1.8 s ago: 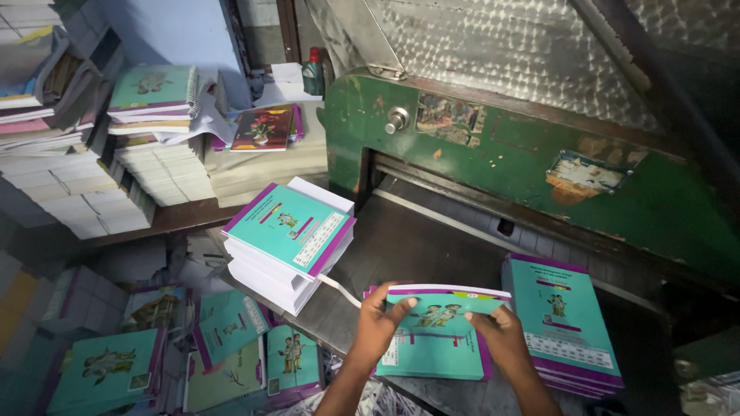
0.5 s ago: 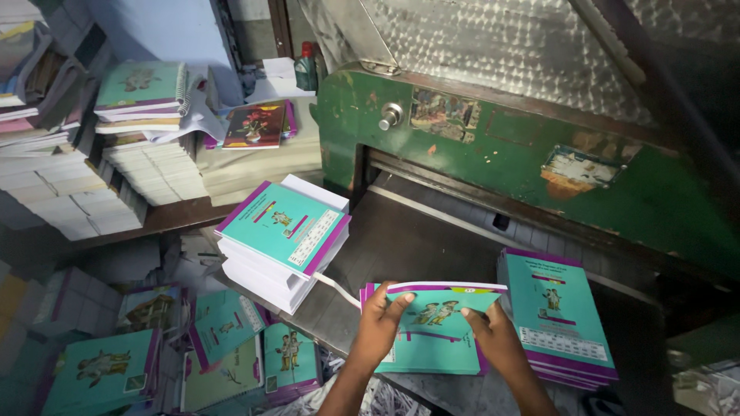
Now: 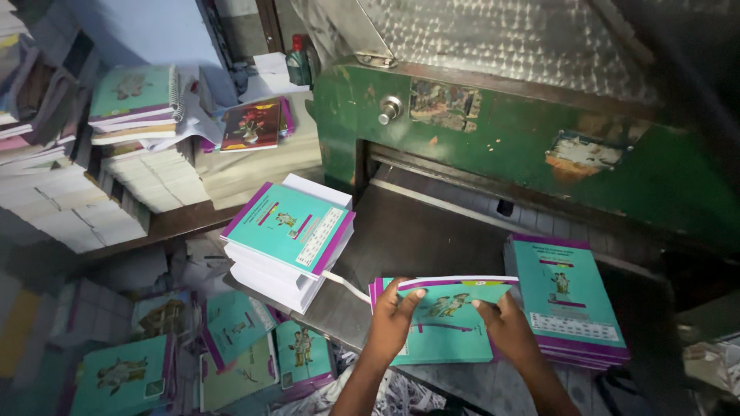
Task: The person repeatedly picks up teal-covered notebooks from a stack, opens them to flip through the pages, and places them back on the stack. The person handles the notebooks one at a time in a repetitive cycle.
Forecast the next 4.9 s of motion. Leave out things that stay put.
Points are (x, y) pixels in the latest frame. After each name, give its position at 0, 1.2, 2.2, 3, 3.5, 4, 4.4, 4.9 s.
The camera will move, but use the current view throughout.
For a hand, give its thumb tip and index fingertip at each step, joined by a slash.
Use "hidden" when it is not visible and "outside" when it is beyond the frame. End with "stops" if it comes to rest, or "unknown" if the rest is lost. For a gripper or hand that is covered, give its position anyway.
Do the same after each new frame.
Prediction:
teal notebook with purple trim: (452, 303) (448, 301) (448, 304) (435, 291) (437, 291) (435, 296) (429, 300) (436, 301)
left hand: (422, 291)/(423, 289) (418, 289)/(419, 287) (419, 295)/(421, 292) (388, 289)/(383, 285) (381, 301)/(374, 291) (394, 296)/(386, 277) (396, 296)/(390, 292) (394, 298)/(388, 294)
right hand: (476, 303)/(481, 294) (475, 304)/(484, 297) (473, 310)/(479, 299) (477, 292)/(475, 286) (471, 284)/(472, 266) (453, 291)/(450, 277) (447, 299)/(446, 281) (485, 297)/(486, 283)

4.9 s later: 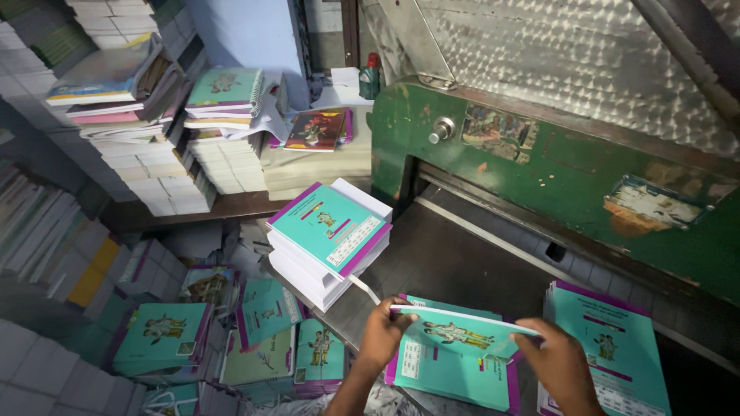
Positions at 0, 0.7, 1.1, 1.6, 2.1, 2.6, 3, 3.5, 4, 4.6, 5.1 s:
teal notebook with purple trim: (459, 330) (462, 333) (462, 335) (461, 335) (461, 336) (462, 335) (461, 333) (456, 326) (480, 328) (473, 321) (471, 315)
left hand: (416, 317)/(410, 311) (414, 319)/(406, 315) (412, 321)/(405, 317) (413, 320)/(406, 317) (413, 320)/(405, 318) (414, 317)/(407, 316) (415, 315)/(410, 309) (431, 325)/(426, 299) (462, 328)/(463, 314) (434, 316)/(437, 308) (437, 311)/(437, 302)
right hand: (514, 339)/(518, 325) (514, 339)/(511, 336) (513, 341)/(509, 336) (512, 343)/(507, 339) (512, 342)/(507, 338) (512, 340)/(507, 337) (512, 341)/(507, 339) (505, 331)/(507, 328) (484, 322)/(489, 301) (526, 317)/(565, 279) (506, 328)/(503, 321)

